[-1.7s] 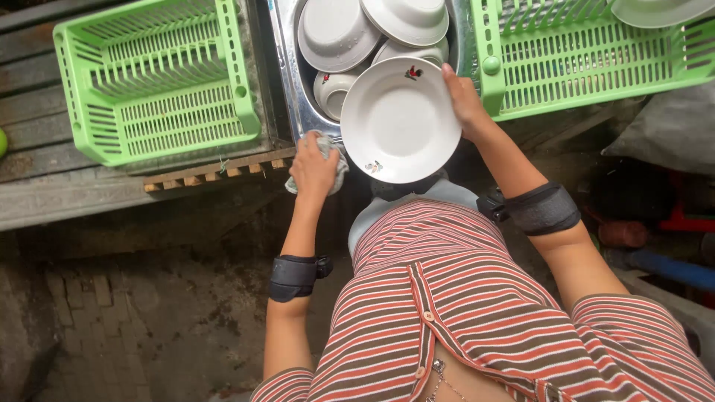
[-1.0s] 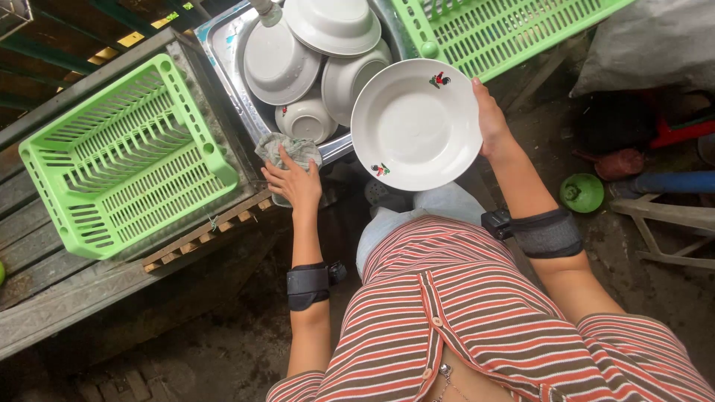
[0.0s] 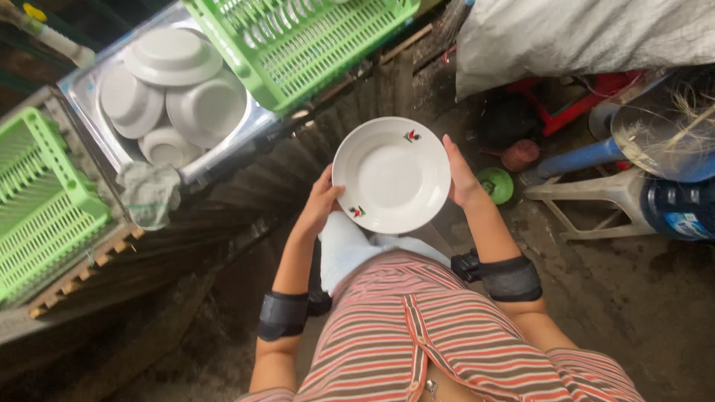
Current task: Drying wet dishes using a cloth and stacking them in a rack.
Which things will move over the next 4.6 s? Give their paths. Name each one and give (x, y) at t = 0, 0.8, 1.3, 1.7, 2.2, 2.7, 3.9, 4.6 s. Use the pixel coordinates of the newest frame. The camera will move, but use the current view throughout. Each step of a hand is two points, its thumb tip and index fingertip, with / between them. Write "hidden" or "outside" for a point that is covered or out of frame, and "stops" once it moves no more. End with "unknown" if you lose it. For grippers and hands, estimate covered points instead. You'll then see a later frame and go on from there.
white deep plate with rooster print: (391, 175) (382, 99) outside outside outside outside stops
left hand: (343, 189)/(343, 164) (325, 85)/(344, 90) (340, 12)/outside (358, 1)/outside (359, 8)/outside (356, 13)/outside (392, 150)/(361, 126) (283, 228)/(257, 212)
right hand: (446, 137)/(415, 143) (430, 115)/(411, 112) (369, 35)/(371, 25) (369, 8)/(370, 9) (369, 2)/(371, 0) outside (470, 105)/(460, 96) (358, 148)/(350, 139)

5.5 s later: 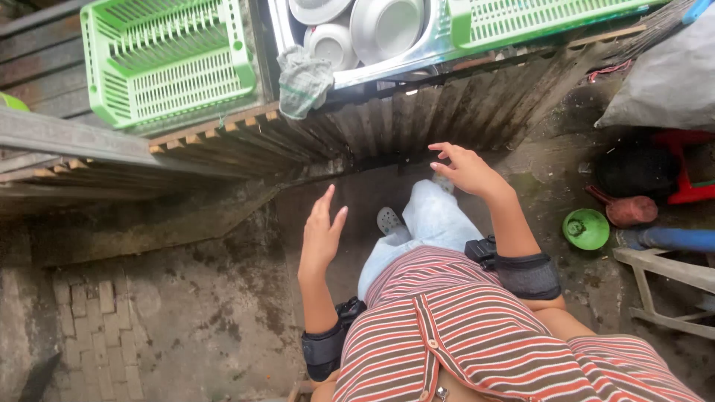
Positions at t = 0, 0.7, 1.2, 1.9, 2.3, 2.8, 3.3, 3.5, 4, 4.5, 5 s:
white deep plate with rooster print: (401, 22) (401, 22) (401, 22) (401, 22) (401, 22) (401, 22) (402, 29) (402, 30) (396, 49) (401, 62) (401, 52)
left hand: (344, 207)/(329, 182) (344, 188)/(332, 162) (345, 157)/(324, 128) (357, 141)/(334, 109) (393, 119)/(379, 81) (398, 70)/(420, 30) (405, 45)/(409, 23) (404, 40)/(407, 29) (402, 73)/(405, 63) (406, 92)/(406, 79) (397, 98)/(401, 65)
right hand: (433, 168)/(430, 146) (428, 154)/(428, 128) (419, 119)/(417, 93) (427, 117)/(424, 96) (431, 106)/(432, 83) (438, 96)/(444, 70) (429, 79)/(443, 47) (425, 71)/(436, 33) (416, 89)/(412, 39) (418, 105)/(416, 63) (409, 97)/(412, 52)

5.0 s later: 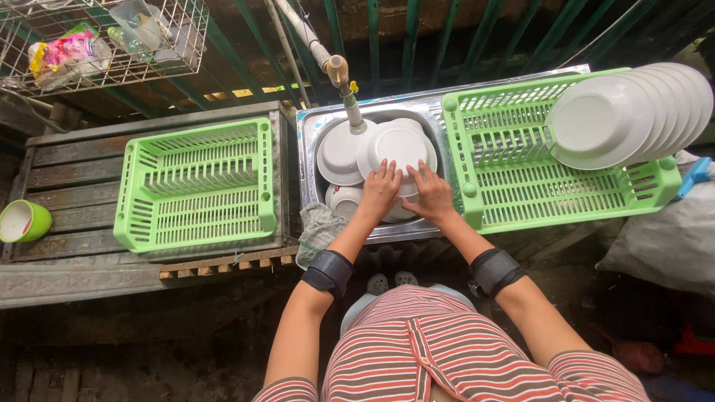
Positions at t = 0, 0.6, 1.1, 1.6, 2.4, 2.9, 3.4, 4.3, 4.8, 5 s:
grey dish cloth with green stripes: (318, 232) (318, 232) (318, 232) (332, 215) (360, 199) (392, 200) (406, 240) (393, 235) (391, 192) (373, 189)
white deep plate with rooster print: (397, 156) (395, 160) (388, 171) (391, 169) (388, 212) (384, 211) (386, 215) stops
left hand: (393, 197)/(398, 171) (385, 178)/(390, 157) (368, 197)/(378, 180) (347, 225)/(329, 196) (369, 209)/(350, 191) (395, 209)/(398, 188) (407, 244)/(400, 220) (394, 239)/(386, 215) (389, 201)/(401, 184) (372, 198)/(380, 180)
right hand: (404, 199)/(408, 165) (419, 178)/(402, 155) (423, 176)/(404, 155) (426, 184)/(428, 165) (422, 190)/(408, 195) (414, 187)/(402, 199) (414, 190)/(406, 197) (412, 190)/(405, 199) (417, 186)/(404, 200) (417, 187)/(405, 201)

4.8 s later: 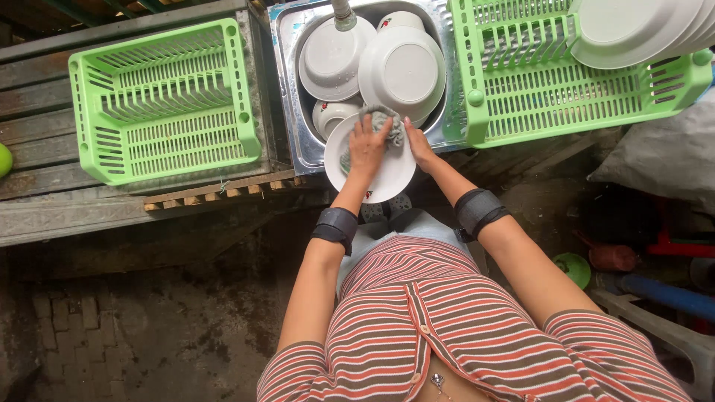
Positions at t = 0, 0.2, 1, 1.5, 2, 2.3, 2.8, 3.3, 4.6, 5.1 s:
grey dish cloth with green stripes: (380, 127) (358, 124) (394, 183) (357, 134) (346, 174) (391, 195) (377, 137) (372, 173) (386, 190) (390, 155)
white deep plate with rooster print: (370, 157) (370, 156) (369, 157) (367, 155) (369, 154) (371, 154) (369, 156) (370, 158) (384, 162) (369, 177)
left hand: (377, 137)/(390, 116) (358, 134)/(366, 113) (394, 186)/(386, 163) (354, 140)/(365, 120) (352, 174)/(338, 152) (391, 193)/(384, 171) (378, 148)/(379, 120) (373, 175)/(356, 155) (387, 193)/(380, 168) (393, 166)/(391, 138)
right hand: (408, 117)/(393, 134) (407, 118)/(394, 135) (401, 120)/(396, 142) (400, 119)/(392, 138) (402, 117)/(396, 138) (402, 118)/(398, 139) (405, 118)/(395, 138) (403, 119)/(396, 141) (415, 123)/(406, 140) (403, 131)/(398, 154)

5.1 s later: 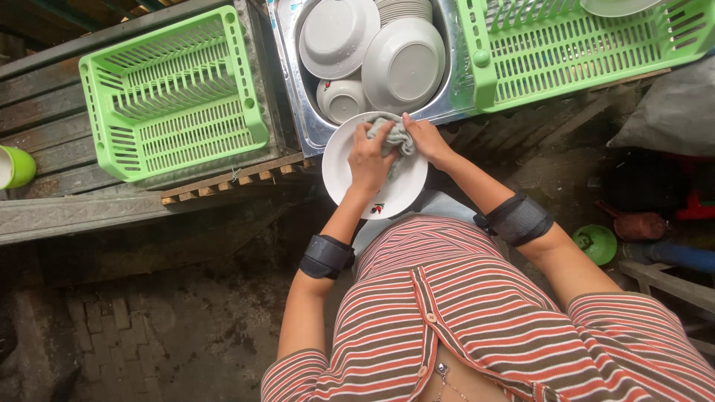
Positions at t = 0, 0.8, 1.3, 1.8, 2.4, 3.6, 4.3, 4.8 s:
grey dish cloth with green stripes: (392, 140) (378, 125) (354, 171) (374, 149) (383, 140) (388, 156) (416, 145) (406, 164)
white deep plate with rooster print: (374, 165) (377, 167) (392, 134) (369, 139) (378, 147) (385, 158) (375, 155) (383, 164)
left hand: (397, 152)/(392, 122) (383, 138)/(374, 107) (358, 163)/(334, 146) (376, 152)/(352, 125) (325, 149)/(331, 135) (333, 151)/(348, 148) (328, 146)/(339, 145) (338, 148)/(348, 149)
right hand: (404, 114)/(402, 139) (404, 119)/(404, 139) (428, 90)/(437, 116) (404, 93)/(403, 115) (407, 97)/(405, 96) (365, 149)/(362, 133) (387, 149)/(387, 139) (381, 162)/(381, 153)

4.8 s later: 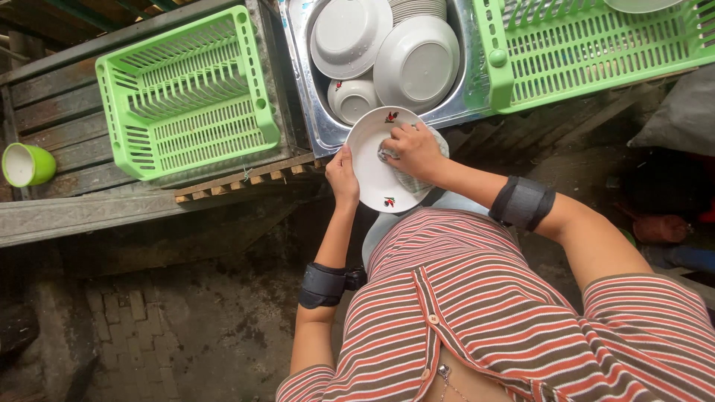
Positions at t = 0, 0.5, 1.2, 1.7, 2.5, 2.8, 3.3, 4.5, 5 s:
grey dish cloth with green stripes: (413, 160) (411, 159) (422, 172) (385, 141) (389, 133) (403, 129) (403, 151) (432, 158) (418, 162)
white deep plate with rooster print: (390, 160) (389, 158) (387, 152) (398, 168) (389, 168) (382, 160) (359, 134) (384, 158) (371, 145)
left hand: (345, 145)/(355, 146) (343, 146)/(354, 147) (340, 142)/(351, 139) (362, 151)/(366, 142) (346, 147)/(348, 140) (330, 143)/(337, 138) (307, 145)/(320, 139) (343, 142)/(349, 132) (320, 152)/(333, 141)
right hand: (389, 158)/(388, 149) (387, 158)/(386, 147) (400, 175)/(394, 165) (361, 160)/(343, 128) (375, 134)/(373, 121) (386, 124)/(390, 115) (395, 138)/(392, 133) (418, 151)/(415, 141) (410, 147)/(403, 142)

